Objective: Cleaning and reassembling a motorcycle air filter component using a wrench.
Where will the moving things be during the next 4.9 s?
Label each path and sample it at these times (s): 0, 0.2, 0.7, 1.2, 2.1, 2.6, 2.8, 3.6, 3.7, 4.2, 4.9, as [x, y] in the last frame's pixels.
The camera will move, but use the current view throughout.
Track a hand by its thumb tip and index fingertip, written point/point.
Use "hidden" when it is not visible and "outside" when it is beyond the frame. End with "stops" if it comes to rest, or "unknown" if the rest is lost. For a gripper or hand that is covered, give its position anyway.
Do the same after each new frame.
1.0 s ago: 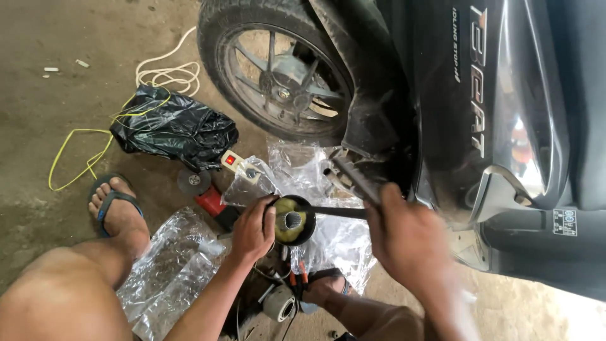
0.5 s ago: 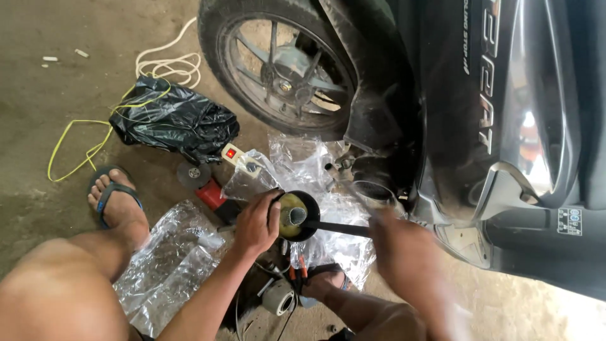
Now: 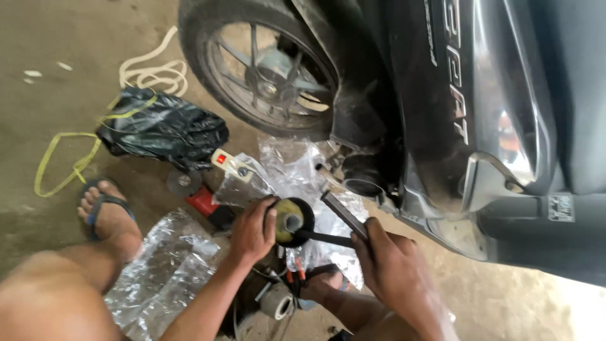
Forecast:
dark Y-shaped socket wrench: [362, 233] [374, 236] [375, 227] [349, 204] [366, 233] [325, 259] [315, 237] [325, 210] [336, 207] [343, 204] [382, 235]
left hand: [272, 209]/[273, 196] [273, 210]/[274, 197] [272, 211]/[273, 197] [268, 211]/[270, 199] [267, 214]/[268, 199] [268, 216]/[270, 202] [267, 216]/[269, 202] [261, 215]/[263, 201] [261, 214]/[264, 202] [259, 211]/[262, 199] [265, 213]/[268, 200]
right hand: [357, 239]/[366, 235] [367, 247]/[373, 245] [376, 237]/[385, 237] [353, 212]/[359, 212] [360, 241]/[367, 238] [321, 274]/[338, 271] [319, 246]/[329, 249] [325, 216]/[334, 209] [336, 213]/[344, 208] [349, 210]/[357, 212] [377, 242]/[386, 244]

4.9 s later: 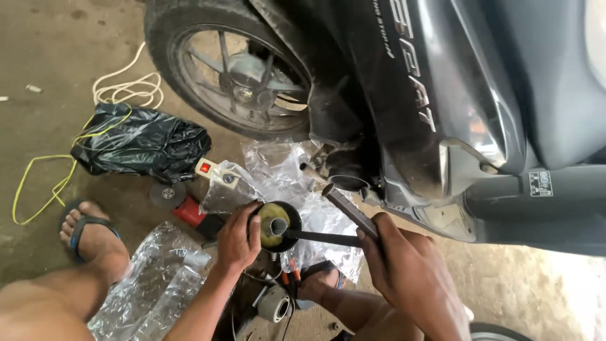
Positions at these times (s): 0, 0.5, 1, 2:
black cylindrical canister with yellow packing: [277, 227] [281, 230] [274, 227] [247, 206]
dark Y-shaped socket wrench: [367, 231] [363, 228] [347, 212] [332, 239]
left hand: [256, 220]/[258, 207] [260, 221]/[262, 207] [254, 218]/[255, 204] [242, 202]/[230, 184]
right hand: [363, 239]/[373, 240] [360, 233]/[367, 237] [345, 212]/[355, 216] [335, 249]/[331, 247]

